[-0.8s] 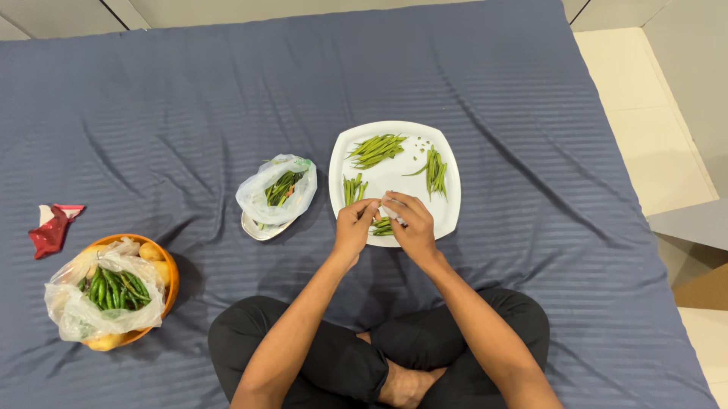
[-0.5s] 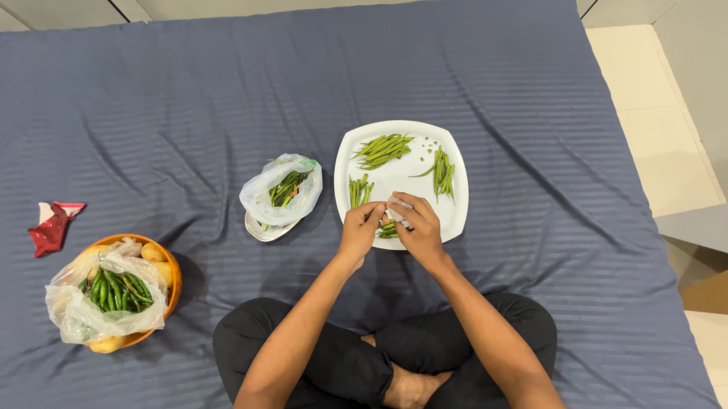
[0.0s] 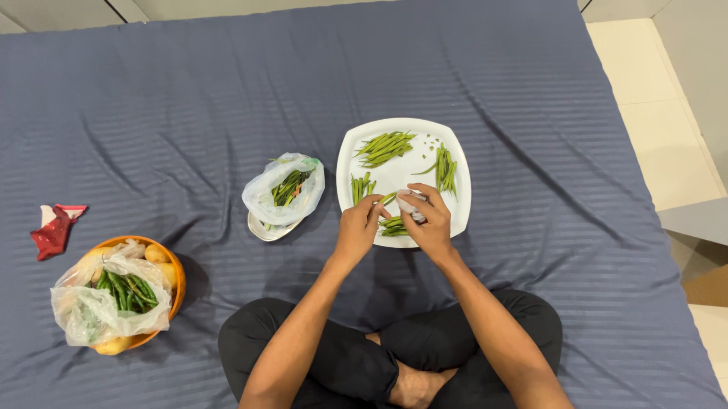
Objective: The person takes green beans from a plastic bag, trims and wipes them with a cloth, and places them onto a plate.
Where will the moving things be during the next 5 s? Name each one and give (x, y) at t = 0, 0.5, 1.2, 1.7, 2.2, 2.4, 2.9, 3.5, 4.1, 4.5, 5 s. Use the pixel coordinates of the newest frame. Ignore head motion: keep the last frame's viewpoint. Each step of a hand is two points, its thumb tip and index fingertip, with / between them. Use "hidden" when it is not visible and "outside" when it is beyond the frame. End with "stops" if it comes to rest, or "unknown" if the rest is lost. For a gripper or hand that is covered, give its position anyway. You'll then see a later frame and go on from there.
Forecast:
small white cloth: (411, 204) (393, 219) (395, 215) (407, 207) (398, 217) (409, 210) stops
left hand: (380, 205)/(382, 198) (382, 208)/(393, 205) (382, 207)/(395, 204) (384, 210)/(394, 207) (384, 210)/(397, 211) (387, 213)/(398, 212) (386, 211)/(396, 211) (387, 215)/(395, 210) stops
right hand: (404, 210)/(401, 195) (396, 223)/(386, 208) (398, 219)/(387, 206) (404, 209)/(397, 196) (402, 220)/(394, 206) (407, 213)/(400, 201) (408, 216)/(398, 204) (411, 214)/(399, 202) (410, 220)/(397, 208) (410, 220)/(397, 208) (404, 222)/(399, 209)

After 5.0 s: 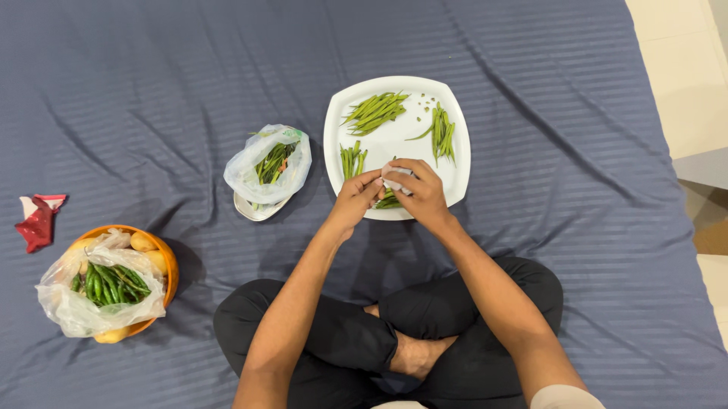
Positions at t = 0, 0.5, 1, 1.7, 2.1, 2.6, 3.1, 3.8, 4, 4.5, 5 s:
small white cloth: (396, 176) (400, 177) (387, 184) (383, 182) (383, 182) (386, 178) (394, 171) (398, 171) (381, 181) (390, 173) (395, 166)

